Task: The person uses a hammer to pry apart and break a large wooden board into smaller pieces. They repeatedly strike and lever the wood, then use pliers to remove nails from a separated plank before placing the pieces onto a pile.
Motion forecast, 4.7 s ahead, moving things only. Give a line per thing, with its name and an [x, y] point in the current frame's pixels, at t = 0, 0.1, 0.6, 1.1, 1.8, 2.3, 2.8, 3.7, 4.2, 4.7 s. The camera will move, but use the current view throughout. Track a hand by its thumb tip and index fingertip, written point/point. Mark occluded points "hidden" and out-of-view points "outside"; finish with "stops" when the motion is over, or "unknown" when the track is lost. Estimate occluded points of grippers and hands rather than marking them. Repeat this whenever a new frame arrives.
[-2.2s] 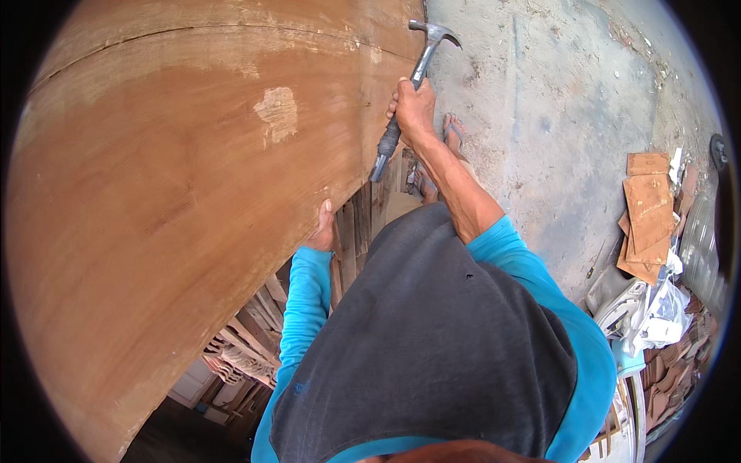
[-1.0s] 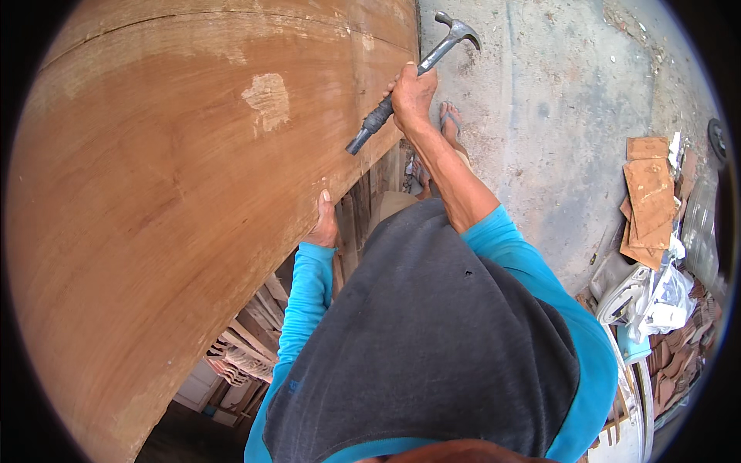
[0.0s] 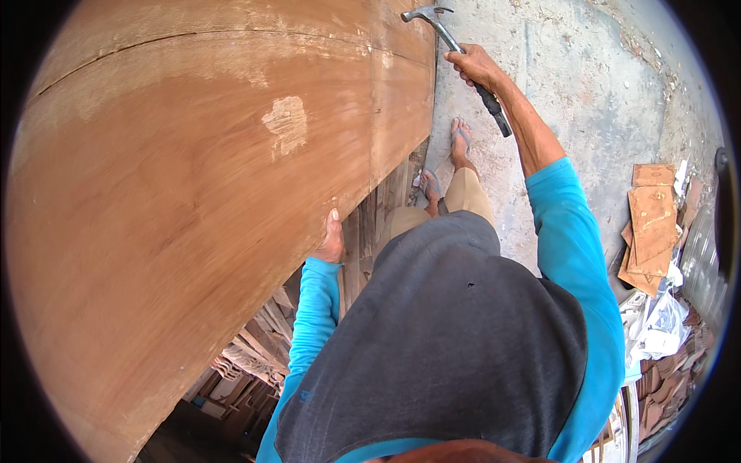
claw hammer with black grip: [459, 54] [457, 55] [448, 51] [430, 108] [441, 66] [445, 48] [473, 56] outside [439, 2] outside
left hand: [337, 214]/[321, 200] [334, 214]/[320, 200] [330, 217]/[320, 207] [329, 220]/[319, 208] [338, 208]/[324, 210] [338, 206]/[318, 218] [332, 213]/[319, 230] [281, 34]/[287, 53] [284, 34]/[289, 56] [286, 37]/[291, 58]
right hand: [444, 58]/[453, 65] [441, 58]/[450, 66] [441, 58]/[453, 65] [419, 110]/[422, 112] [447, 78]/[451, 67] [450, 55]/[450, 44] [481, 58]/[477, 47] outside outside outside

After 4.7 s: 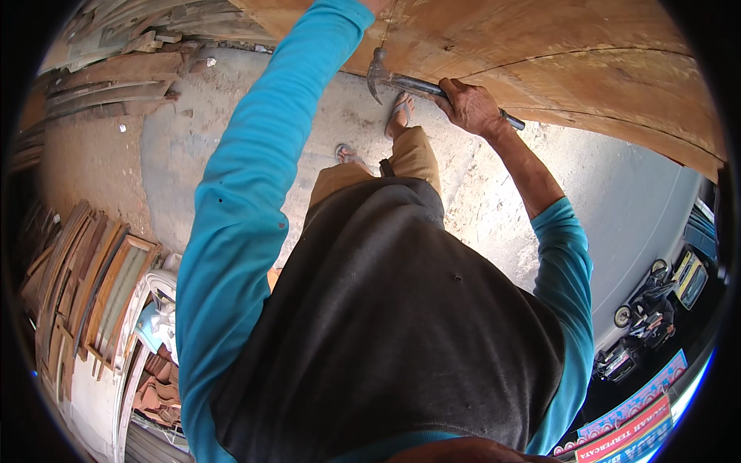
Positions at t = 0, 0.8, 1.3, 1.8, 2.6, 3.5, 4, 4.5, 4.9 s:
claw hammer with black grip: [438, 90] [429, 81] [441, 104] [471, 152] [443, 83] [441, 71] [448, 78] [450, 85] [454, 68]
left hand: outside outside outside [582, 61]/[592, 51] [553, 67]/[562, 72] [554, 69]/[553, 66] [552, 72]/[549, 66] [547, 66]/[552, 67] [544, 65]/[549, 67]
right hand: [436, 98]/[447, 89] [424, 83]/[433, 95] [433, 112]/[443, 120] [464, 147]/[458, 157] [447, 73]/[439, 73] [450, 67]/[440, 62] [457, 72]/[445, 66] [461, 76]/[448, 67] [464, 64]/[453, 59]

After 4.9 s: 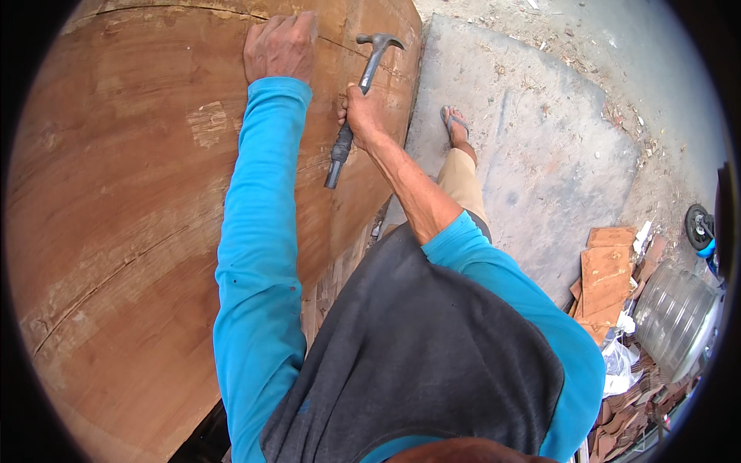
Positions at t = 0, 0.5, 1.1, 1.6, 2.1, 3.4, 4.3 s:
claw hammer with black grip: [362, 90] [386, 72] [377, 14] [374, 15] [396, 16] [374, 17] outside
left hand: [309, 22]/[307, 17] [316, 23]/[314, 14] [336, 6]/outside outside outside outside unknown
right hand: [355, 82]/[354, 93] [373, 69]/[375, 78] [366, 9]/[366, 19] [369, 10]/[367, 20] [376, 7]/[373, 19] [367, 11]/[366, 22] outside

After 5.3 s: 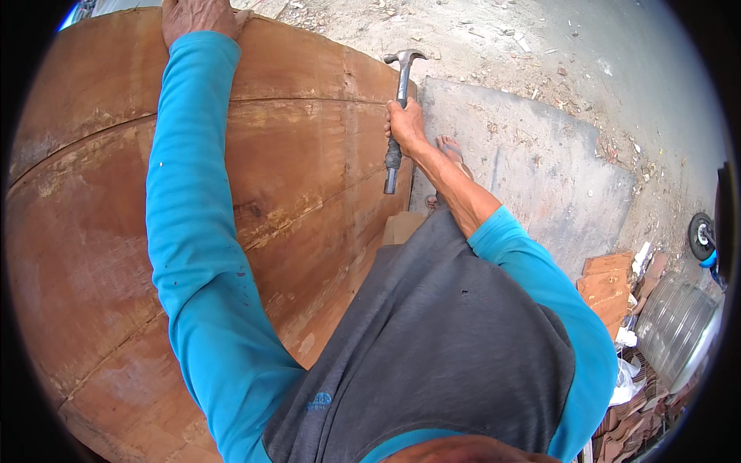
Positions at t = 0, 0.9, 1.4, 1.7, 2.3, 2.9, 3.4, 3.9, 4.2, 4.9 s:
claw hammer with black grip: [401, 104] [384, 86] [376, 90] [374, 89] [394, 88] [394, 81] [400, 86] [398, 114] [439, 95] outside
long narrow brown wooden plank: [278, 65] [257, 65] [265, 61] [269, 59] [273, 58] [271, 57] [273, 56] [300, 53] [303, 43] outside
left hand: [246, 12]/[213, 9] [244, 10]/[213, 10] [242, 11]/[210, 11] [242, 11]/[212, 10] [247, 9]/[213, 15] [244, 11]/[207, 19] [242, 15]/[205, 21] [243, 14]/[207, 17] outside outside
right hand: [390, 104]/[393, 109] [370, 87]/[371, 92] [367, 90]/[368, 93] [369, 86]/[369, 92] [378, 82]/[378, 88] [386, 77]/[384, 82] [391, 89]/[394, 93] [388, 115]/[391, 119] [426, 97]/[429, 102] outside

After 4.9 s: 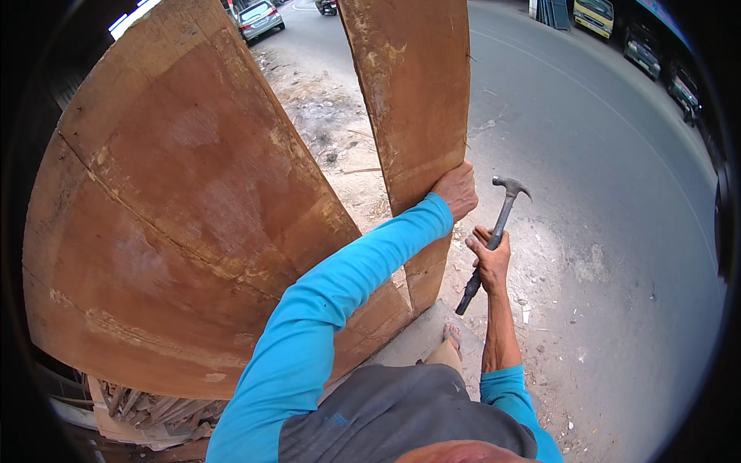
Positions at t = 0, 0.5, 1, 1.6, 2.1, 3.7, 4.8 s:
claw hammer with black grip: [497, 234] [462, 219] [465, 220] [487, 216] [425, 255] outside outside
long narrow brown wooden plank: [423, 150] [383, 143] [382, 149] [444, 185] [338, 288] outside outside
left hand: [462, 191]/[456, 187] [461, 212]/[456, 206] [420, 246]/[378, 228] [435, 225]/[424, 223] [367, 314]/[358, 309] outside outside
right hand: [468, 239]/[488, 231] [445, 236]/[454, 227] [448, 236]/[457, 227] [466, 228]/[475, 221] [413, 285]/[423, 266] outside outside

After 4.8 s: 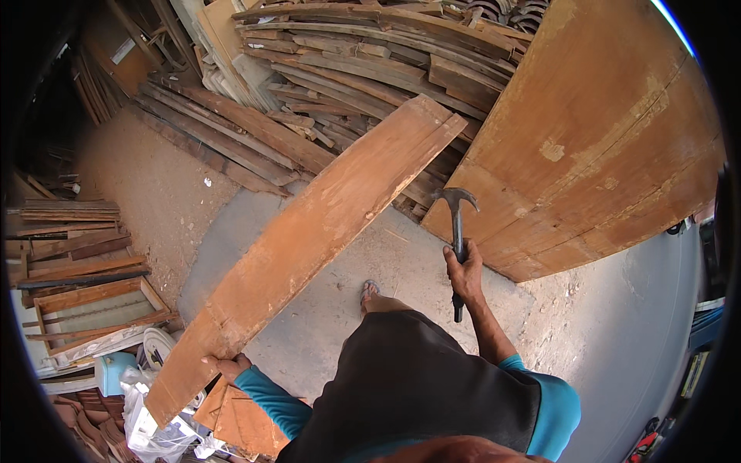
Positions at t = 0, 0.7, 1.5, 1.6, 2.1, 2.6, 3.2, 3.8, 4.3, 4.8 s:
claw hammer with black grip: [457, 243] [388, 154] [429, 46] [420, 41] [411, 50] [407, 51] [409, 78] [402, 82] [369, 67] [386, 73]
long narrow brown wooden plank: [295, 243] [284, 149] [368, 120] [369, 120] [345, 119] [342, 109] [306, 104] [327, 78] [339, 106] [354, 134]
left hand: [201, 354]/[208, 337] [229, 236]/[241, 228] [307, 192]/[318, 191] [307, 190]/[321, 189] [319, 138]/[300, 135] [351, 135]/[337, 105] [292, 119]/[291, 118] [295, 120]/[294, 118] [339, 131]/[328, 120] [339, 194]/[339, 198]
right hand: [446, 246]/[455, 248] [374, 155]/[385, 160] [420, 48]/[428, 54] [413, 41]/[420, 49] [402, 50]/[412, 59] [400, 49]/[406, 60] [404, 76]/[406, 87] [395, 79]/[399, 88] [362, 60]/[370, 71] [378, 68]/[384, 76]

